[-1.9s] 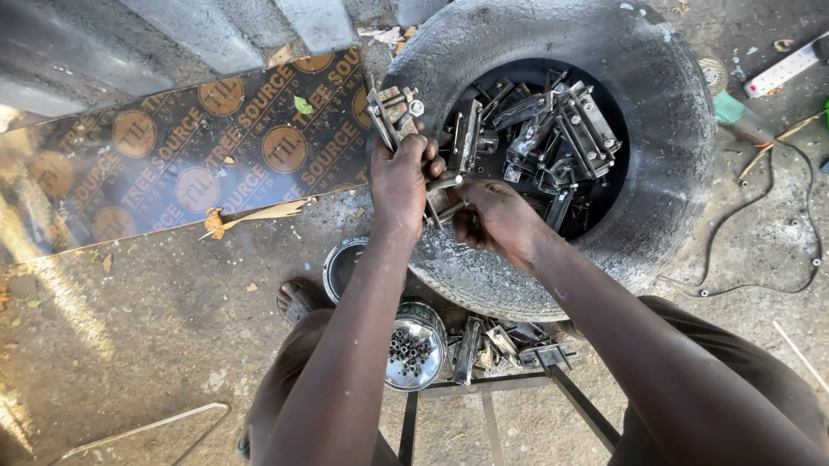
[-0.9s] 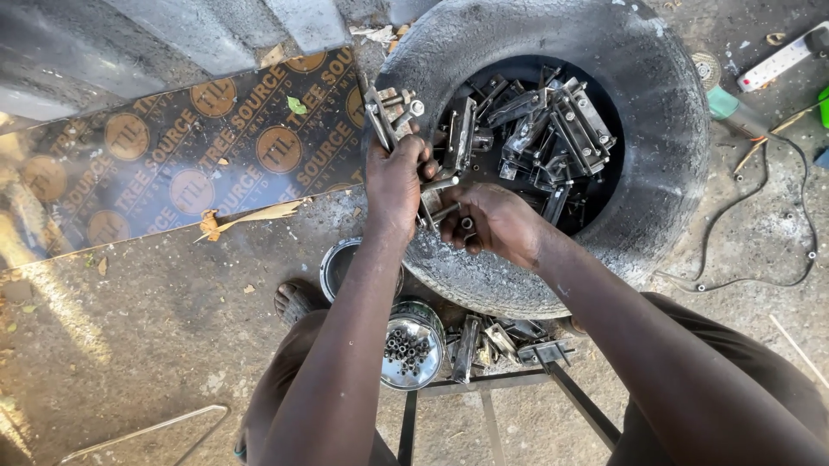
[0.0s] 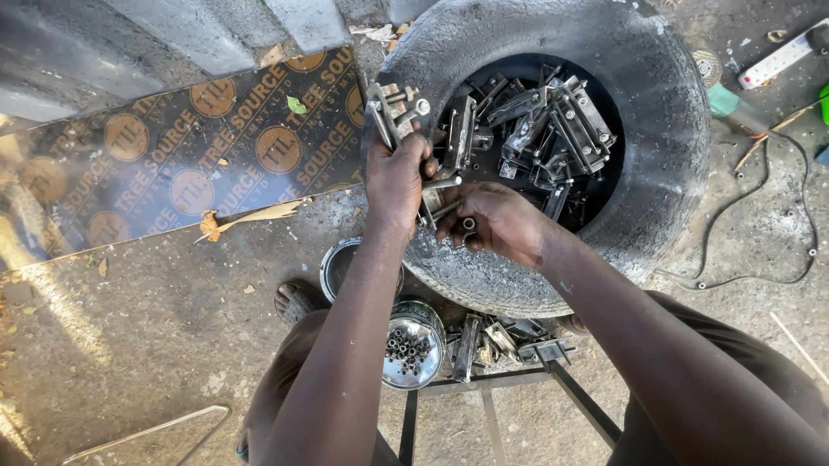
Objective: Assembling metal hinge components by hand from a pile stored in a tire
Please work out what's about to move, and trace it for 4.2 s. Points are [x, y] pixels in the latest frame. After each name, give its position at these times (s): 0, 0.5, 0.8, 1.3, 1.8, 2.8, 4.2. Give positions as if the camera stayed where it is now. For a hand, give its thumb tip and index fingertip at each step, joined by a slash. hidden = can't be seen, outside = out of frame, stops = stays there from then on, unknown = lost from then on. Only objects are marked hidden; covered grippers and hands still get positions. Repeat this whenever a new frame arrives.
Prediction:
flat metal hinge plate: [400, 155] [446, 169] [439, 174] [443, 176] [445, 175] [458, 170] [456, 172]
left hand: [423, 143]/[419, 126] [465, 175]/[464, 173] [455, 170]/[461, 165] [456, 176]/[461, 169] [461, 174]/[464, 168] [475, 192]/[472, 181] [473, 174]/[475, 159]
right hand: [455, 205]/[434, 208] [501, 136]/[487, 129] [517, 159]/[490, 153] [511, 155]/[493, 152] [510, 149]/[493, 140] [504, 164]/[511, 137] [502, 126]/[497, 134]

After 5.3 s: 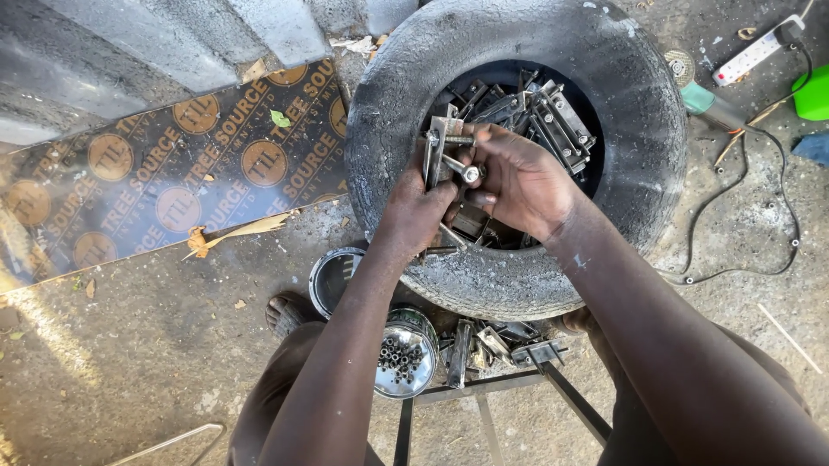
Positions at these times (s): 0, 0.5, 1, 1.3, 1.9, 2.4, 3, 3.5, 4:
left hand: [450, 185]/[457, 163] [451, 191]/[458, 167] [448, 187]/[457, 169] [450, 188]/[455, 174] [453, 184]/[455, 152] [454, 189]/[452, 156] [453, 185]/[453, 156] [446, 189]/[444, 164] [436, 179]/[410, 151]
right hand: [478, 132]/[463, 134] [482, 119]/[460, 143] [476, 137]/[464, 135] [483, 127]/[475, 144] [472, 147]/[475, 133] [479, 125]/[472, 138] [475, 142]/[471, 134] [488, 139]/[490, 129] [455, 160]/[464, 163]

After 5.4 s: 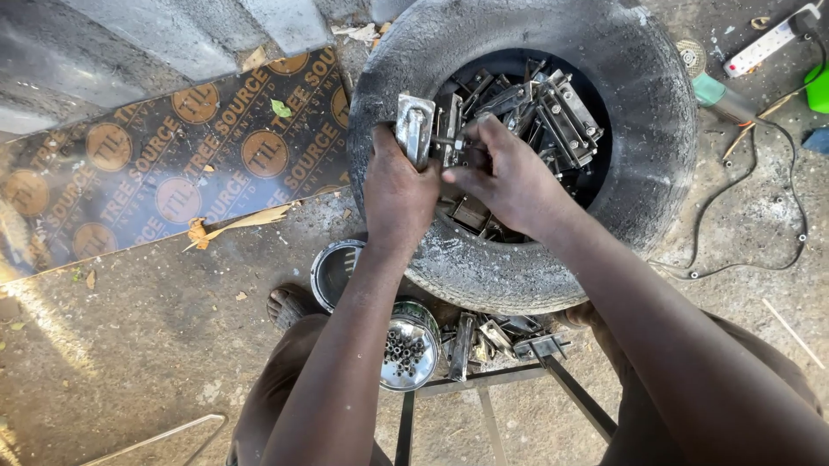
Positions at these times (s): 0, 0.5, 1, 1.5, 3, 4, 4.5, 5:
flat metal hinge plate: [413, 150] [423, 155] [422, 154] [419, 154] [422, 155] [419, 156] [311, 173] [319, 195]
left hand: [436, 163]/[404, 143] [439, 168]/[407, 143] [436, 169]/[405, 144] [436, 167]/[404, 143] [437, 174]/[404, 144] [430, 173]/[401, 144] [335, 166]/[304, 152] [340, 179]/[308, 173]
right hand: [447, 173]/[463, 153] [462, 165]/[467, 149] [453, 168]/[467, 152] [450, 154]/[456, 163] [463, 146]/[459, 155] [466, 137]/[460, 162] [416, 334]/[410, 341] [398, 339]/[398, 324]

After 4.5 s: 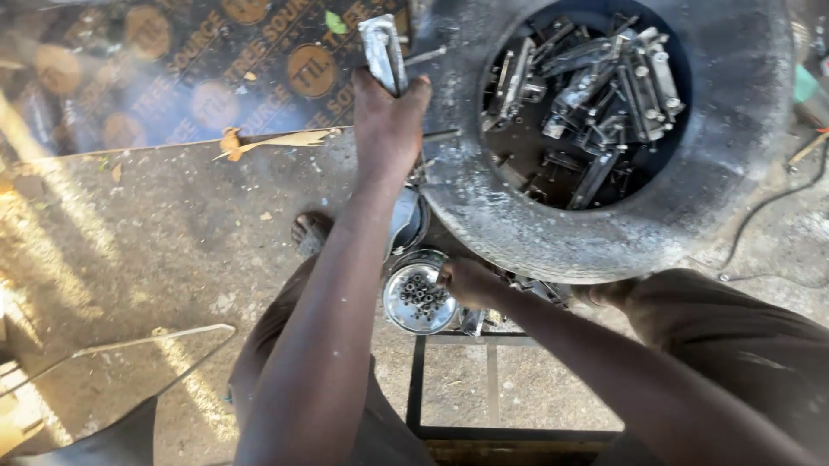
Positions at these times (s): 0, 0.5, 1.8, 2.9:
flat metal hinge plate: [391, 84] [397, 110] [435, 109] [384, 72]
metal hinge bracket with bolts: hidden hidden [626, 66] [511, 196]
left hand: [422, 79]/[386, 61] [430, 92]/[386, 84] [445, 78]/[435, 80] [370, 65]/[362, 73]
right hand: [445, 281]/[437, 288] [428, 283]/[429, 268] [588, 81]/[583, 79] [501, 237]/[497, 221]

